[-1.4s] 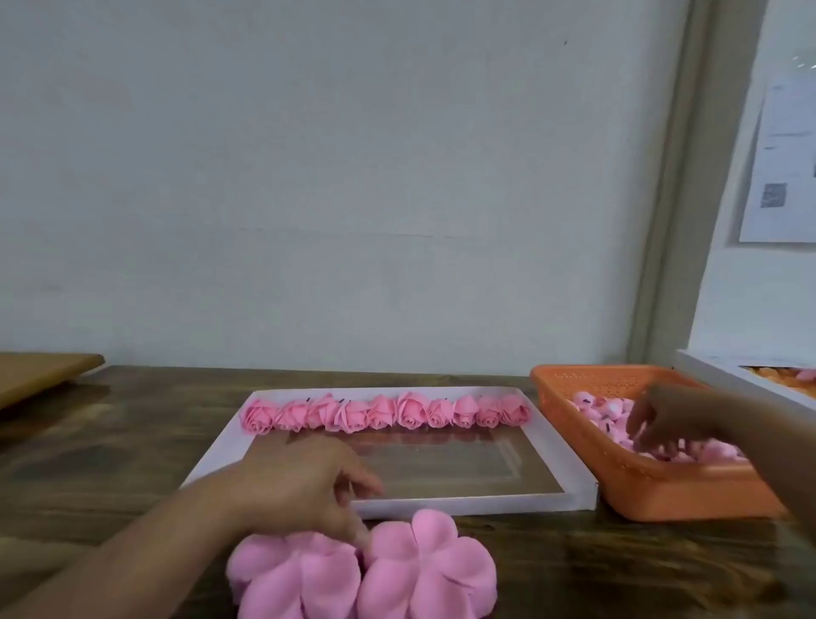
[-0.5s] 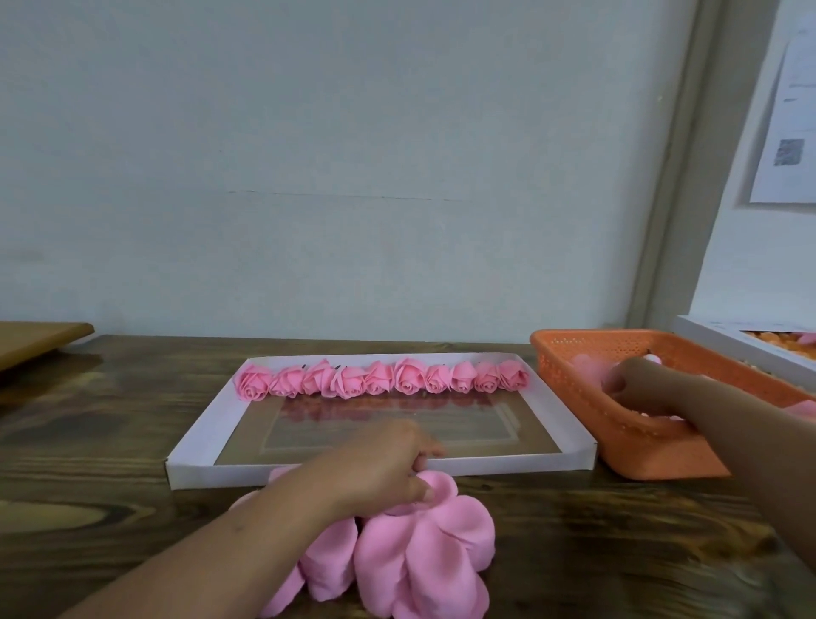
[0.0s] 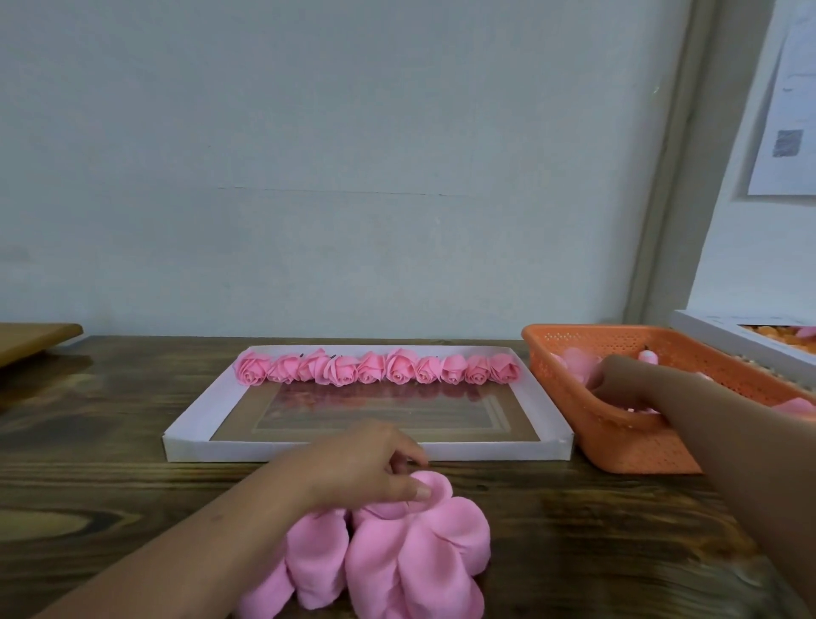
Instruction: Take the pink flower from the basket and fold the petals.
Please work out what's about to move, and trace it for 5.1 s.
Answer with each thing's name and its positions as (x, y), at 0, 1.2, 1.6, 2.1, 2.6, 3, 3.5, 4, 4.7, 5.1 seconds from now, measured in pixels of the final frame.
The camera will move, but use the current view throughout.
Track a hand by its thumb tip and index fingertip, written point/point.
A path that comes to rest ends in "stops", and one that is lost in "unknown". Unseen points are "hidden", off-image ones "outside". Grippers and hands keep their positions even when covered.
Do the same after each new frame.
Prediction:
pink flower bud: hidden hidden hidden hidden hidden hidden (587, 329) (596, 345) (490, 356) (477, 363)
pink five-petal sheet: (418, 522) (418, 522) (418, 522) (443, 529) (422, 485) (422, 485) (420, 485) (420, 485) (445, 421) (439, 401)
stack of pink petal sheets: (418, 550) (418, 550) (418, 550) (440, 557) (427, 509) stops
stack of pink petal sheets: (302, 559) (302, 559) (302, 559) (302, 559) (300, 535) (283, 484) stops
left hand: (431, 484)/(419, 478) (414, 460)/(424, 436) (429, 475)/(438, 470) (443, 601)/(499, 507) outside/(368, 500) (407, 487)/(422, 447) (394, 446)/(397, 444) (403, 456)/(402, 449) (426, 415)/(444, 407) (431, 382)/(459, 381)
right hand: (585, 389)/(586, 390) (574, 386)/(580, 382) (586, 387)/(598, 394) (586, 383)/(593, 384) (583, 385)/(592, 383) (599, 388)/(605, 394) (580, 336)/(586, 337) (592, 357)/(600, 357) (480, 375)/(477, 357) (463, 385)/(461, 363)

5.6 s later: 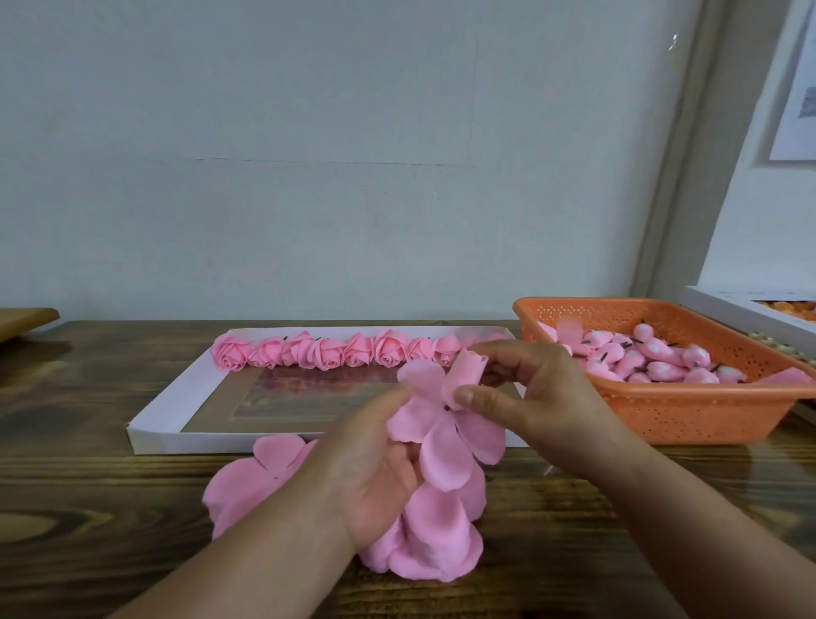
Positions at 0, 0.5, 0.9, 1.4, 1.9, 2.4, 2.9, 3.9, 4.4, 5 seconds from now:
pink flower bud: (464, 376) (465, 369) (441, 397) (456, 402) (450, 395) (441, 428) (434, 432) (457, 421) (461, 406) (436, 428)
pink five-petal sheet: (445, 415) (436, 403) (428, 424) (447, 445) (426, 415) (435, 447) (422, 447) (459, 457) (449, 435) (440, 448)
left hand: (424, 382)/(447, 395) (437, 389)/(458, 376) (419, 412)/(445, 413) (437, 407)/(461, 416) (440, 414)/(462, 409) (425, 401)/(447, 433) (413, 402)/(432, 426) (450, 428)/(469, 439) (433, 387)/(451, 415) (421, 395)/(451, 433)
right hand: (453, 393)/(447, 380) (449, 387)/(447, 377) (436, 409)/(437, 383) (441, 425)/(444, 407) (445, 401)/(442, 393) (445, 426)/(433, 425) (431, 441)/(426, 434) (449, 411)/(456, 410) (468, 389)/(474, 400) (430, 410)/(440, 431)

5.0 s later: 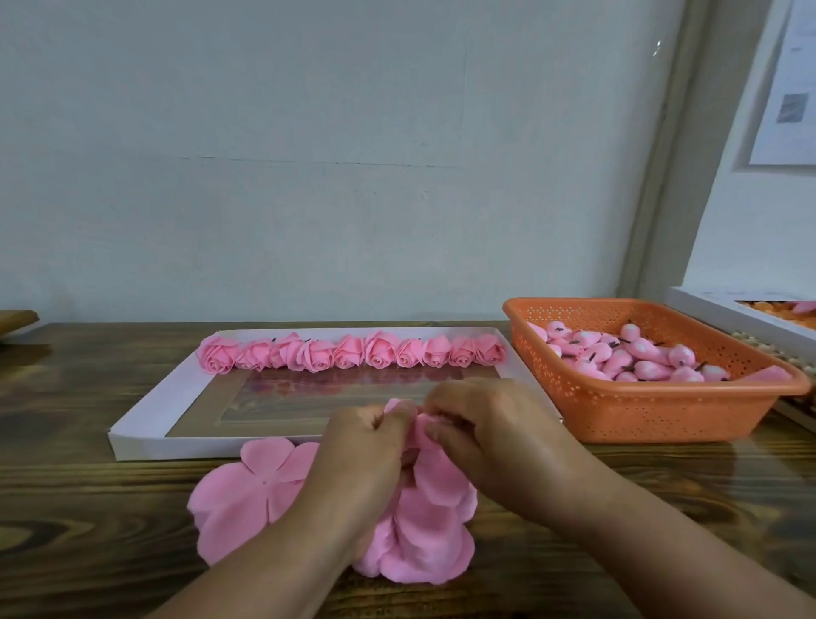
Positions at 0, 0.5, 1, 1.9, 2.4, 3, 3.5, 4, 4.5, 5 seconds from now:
pink flower bud: (427, 429) (454, 387) (437, 404) (447, 398) (450, 416) (456, 410) (471, 411) (478, 418) (476, 434) (466, 427)
pink five-petal sheet: (431, 449) (440, 405) (429, 414) (452, 414) (460, 428) (465, 423) (477, 421) (485, 428) (485, 443) (474, 436)
left hand: (412, 397)/(443, 434) (429, 400)/(436, 390) (409, 383)/(408, 405) (431, 390)/(466, 385) (451, 403)/(466, 434) (443, 399)/(460, 414) (478, 449)/(456, 388) (481, 439)/(474, 423) (487, 448)/(482, 445) (457, 413)/(437, 413)
right hand: (421, 411)/(431, 432) (463, 374)/(463, 384) (442, 385)/(444, 395) (451, 383)/(455, 394) (447, 393)/(440, 384) (459, 388)/(461, 390) (475, 383)/(476, 382) (472, 390)/(476, 393) (470, 403)/(471, 405) (463, 398)/(468, 405)

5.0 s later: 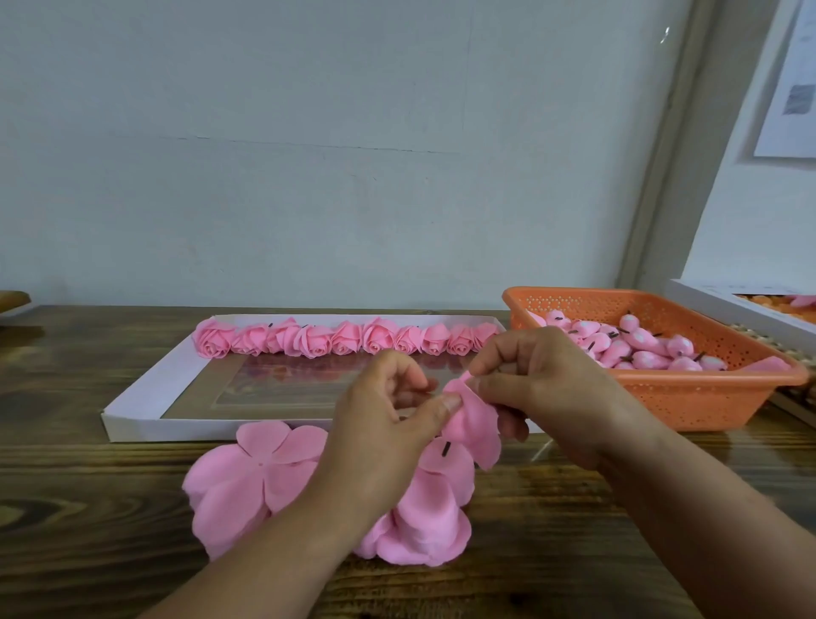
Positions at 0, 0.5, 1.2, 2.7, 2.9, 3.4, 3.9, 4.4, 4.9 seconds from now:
pink flower bud: (465, 411) (463, 409) (445, 423) (463, 403) (460, 408) (450, 401) (449, 393) (443, 391) (463, 402)
pink five-petal sheet: (473, 420) (467, 415) (453, 434) (469, 411) (465, 416) (455, 408) (453, 397) (446, 396) (467, 405)
left hand: (456, 396)/(436, 396) (459, 397)/(473, 376) (428, 385)/(443, 398) (438, 385)/(456, 364) (458, 399)/(462, 349) (459, 380)/(480, 378) (439, 386)/(455, 365) (446, 385)/(458, 371) (478, 400)/(488, 371)
right hand: (462, 382)/(467, 389) (461, 379)/(469, 388) (442, 397)/(450, 408) (462, 382)/(468, 386) (458, 385)/(462, 389) (446, 407)/(447, 387) (463, 383)/(459, 364) (448, 447)/(427, 408) (454, 404)/(462, 401)

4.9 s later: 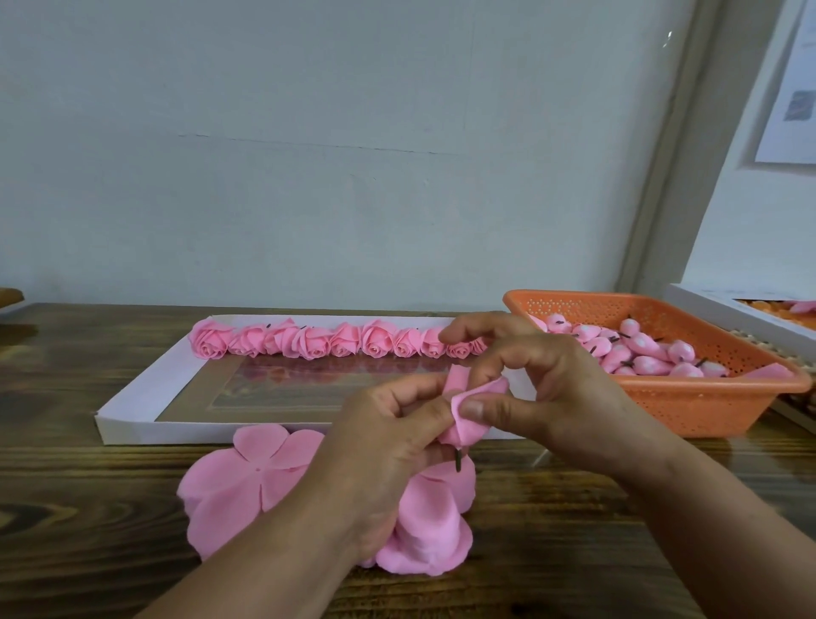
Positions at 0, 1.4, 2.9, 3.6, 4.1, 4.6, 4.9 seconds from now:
pink flower bud: (467, 408) (474, 401) (449, 371) (449, 380) (434, 375) (433, 371) (440, 373)
pink five-petal sheet: (471, 412) (475, 404) (449, 374) (451, 381) (435, 377) (434, 373) (441, 375)
left hand: (482, 407)/(492, 377) (469, 402)/(495, 378) (438, 373)/(469, 359) (443, 387)/(472, 372) (433, 379)/(461, 373) (429, 372)/(453, 362) (433, 373)/(452, 353)
right hand: (457, 411)/(465, 408) (484, 398)/(493, 388) (498, 359)/(496, 368) (426, 408)/(453, 391) (442, 389)/(460, 392) (460, 366)/(466, 384) (450, 381)/(459, 387)

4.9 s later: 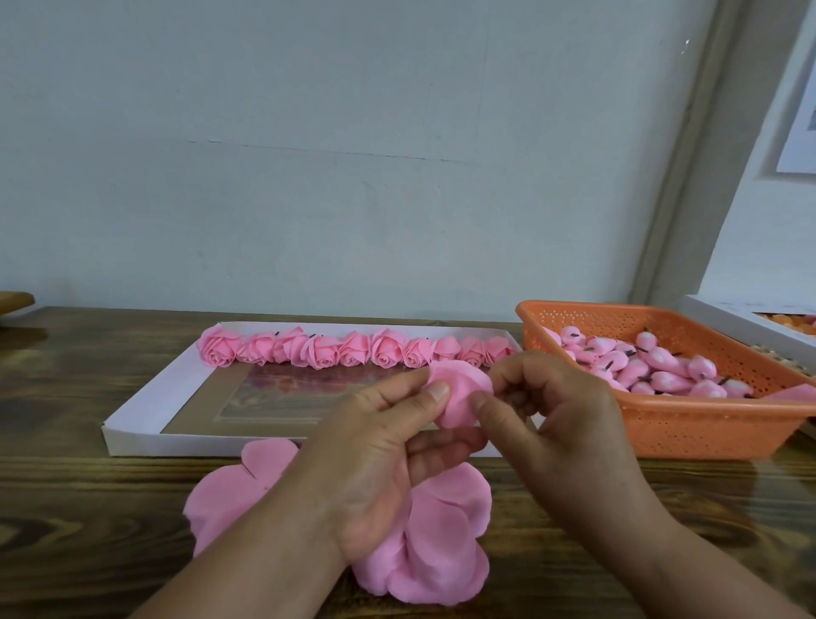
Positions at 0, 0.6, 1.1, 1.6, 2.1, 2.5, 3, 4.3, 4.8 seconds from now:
pink flower bud: (458, 393) (462, 396) (463, 397) (449, 392) (442, 390) (437, 390) (446, 384) (435, 389) (419, 406)
pink five-petal sheet: (459, 396) (464, 398) (465, 400) (450, 396) (443, 394) (438, 393) (446, 385) (436, 391) (423, 411)
left hand: (452, 395)/(470, 371) (461, 396)/(473, 369) (464, 396)/(467, 363) (453, 393)/(468, 369) (447, 390)/(458, 364) (446, 383)/(469, 370) (455, 390)/(476, 375) (434, 373)/(463, 365) (416, 350)/(442, 392)
right hand: (467, 401)/(478, 409) (485, 399)/(495, 408) (503, 386)/(497, 398) (476, 390)/(468, 403) (474, 392)/(448, 392) (450, 397)/(444, 370) (457, 405)/(465, 385) (439, 420)/(437, 380) (410, 443)/(411, 389)

